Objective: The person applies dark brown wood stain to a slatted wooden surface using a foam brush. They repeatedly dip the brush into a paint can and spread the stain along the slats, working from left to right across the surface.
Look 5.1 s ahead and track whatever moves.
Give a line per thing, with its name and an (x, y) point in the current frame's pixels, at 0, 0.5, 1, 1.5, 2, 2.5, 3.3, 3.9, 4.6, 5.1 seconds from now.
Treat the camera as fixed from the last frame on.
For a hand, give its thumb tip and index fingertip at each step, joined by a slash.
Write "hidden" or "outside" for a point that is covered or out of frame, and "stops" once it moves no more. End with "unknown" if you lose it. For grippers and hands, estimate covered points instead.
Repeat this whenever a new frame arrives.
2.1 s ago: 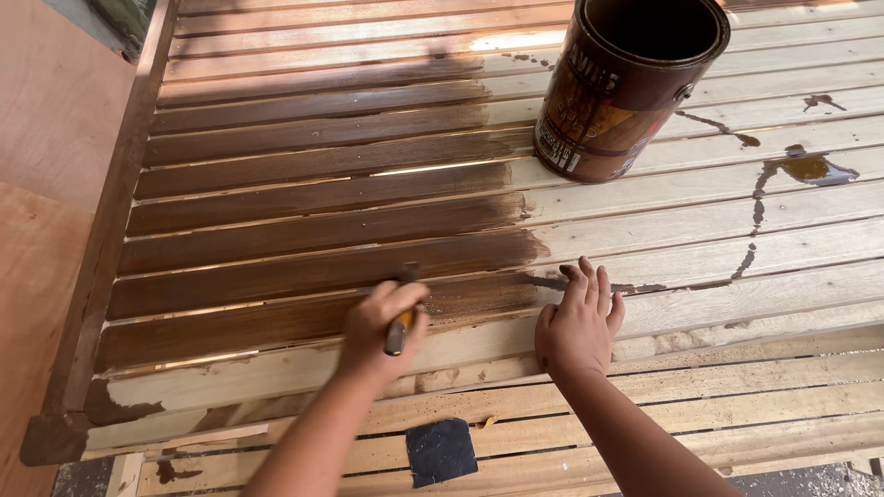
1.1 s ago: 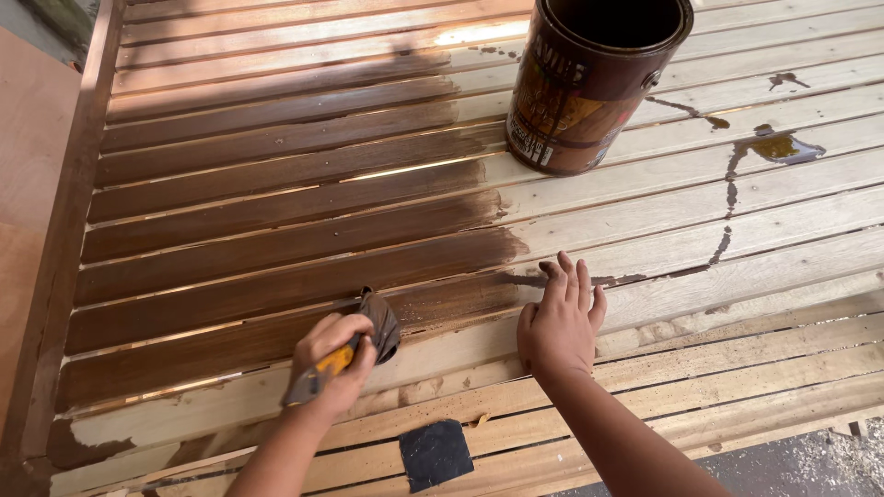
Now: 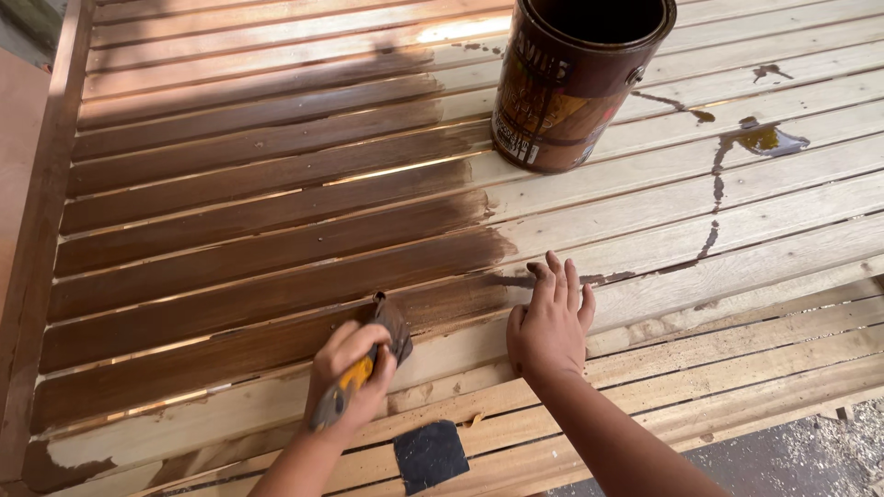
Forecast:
yellow-handled brush with cloth-wrapped head: (366, 359) (374, 318) (302, 339) (413, 312) (2, 425) (305, 311) (172, 361) (109, 350) (211, 361) (49, 398)
left hand: (394, 335)/(394, 326) (387, 312)/(384, 307) (320, 337)/(314, 327) (431, 306)/(427, 297) (31, 421)/(21, 416) (309, 320)/(307, 328) (179, 354)/(182, 370) (85, 366)/(79, 369) (213, 371)/(213, 361) (56, 396)/(55, 400)
right hand: (526, 308)/(541, 265) (528, 306)/(541, 265) (531, 306)/(543, 263) (531, 307)/(545, 260) (413, 333)/(414, 285) (407, 330)/(410, 281) (402, 332)/(404, 285) (405, 335)/(405, 288) (405, 333)/(404, 286) (422, 323)/(429, 279)

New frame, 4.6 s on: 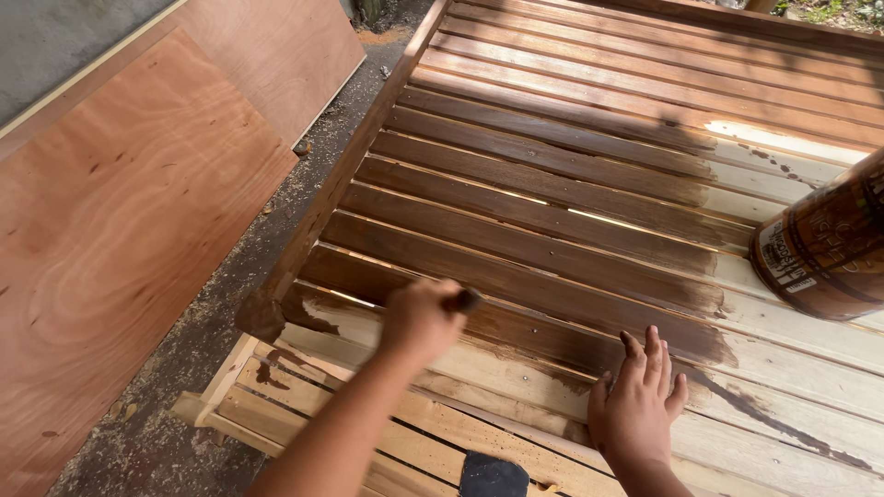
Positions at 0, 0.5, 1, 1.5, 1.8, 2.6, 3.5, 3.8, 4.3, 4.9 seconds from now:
yellow-handled brush with cloth-wrapped head: (453, 302) (343, 263) (695, 380) (538, 320) (609, 231) outside outside outside (519, 323) (361, 309)
open brown can of wood stain: (831, 237) (831, 237) (831, 237) (831, 237) (861, 219) (810, 273) (879, 213) (870, 217) stops
left hand: (452, 311)/(452, 304) (349, 265)/(342, 267) (708, 387)/(692, 369) (549, 304)/(538, 330) (635, 213)/(628, 204) outside (875, 209)/(875, 196) (854, 192)/(862, 192) (507, 304)/(515, 296) (375, 307)/(378, 299)
right hand: (609, 376)/(630, 336) (634, 377)/(663, 344) (878, 355)/outside outside outside outside outside outside (807, 331)/outside (623, 381)/(697, 340)

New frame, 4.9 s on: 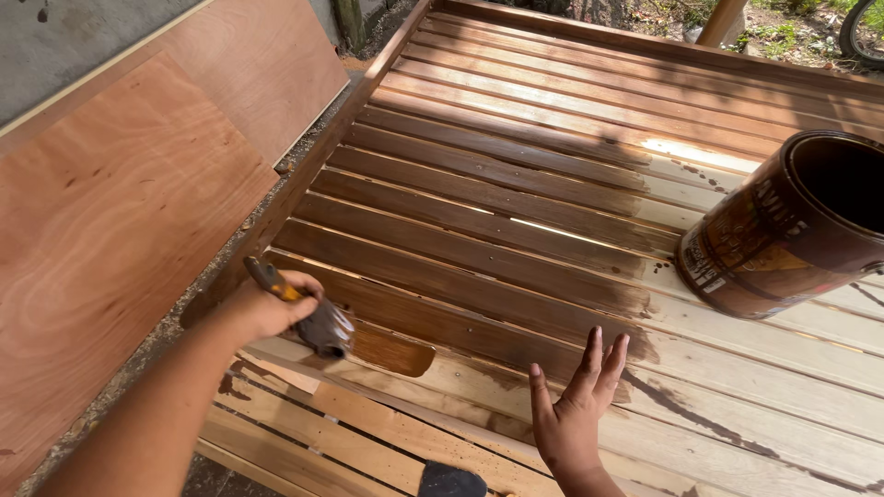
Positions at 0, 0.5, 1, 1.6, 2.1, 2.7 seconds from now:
yellow-handled brush with cloth-wrapped head: (300, 306) (360, 295) (302, 265) (375, 295) (648, 350) (247, 283)
left hand: (313, 305)/(318, 298) (359, 308)/(352, 307) (306, 271)/(291, 277) (379, 304)/(363, 312) (649, 369)/(630, 375) (267, 271)/(264, 256)
right hand: (535, 370)/(597, 329) (512, 372)/(556, 331) (519, 372)/(564, 334) (535, 377)/(579, 332) (676, 373)/(714, 341) (595, 374)/(636, 343)

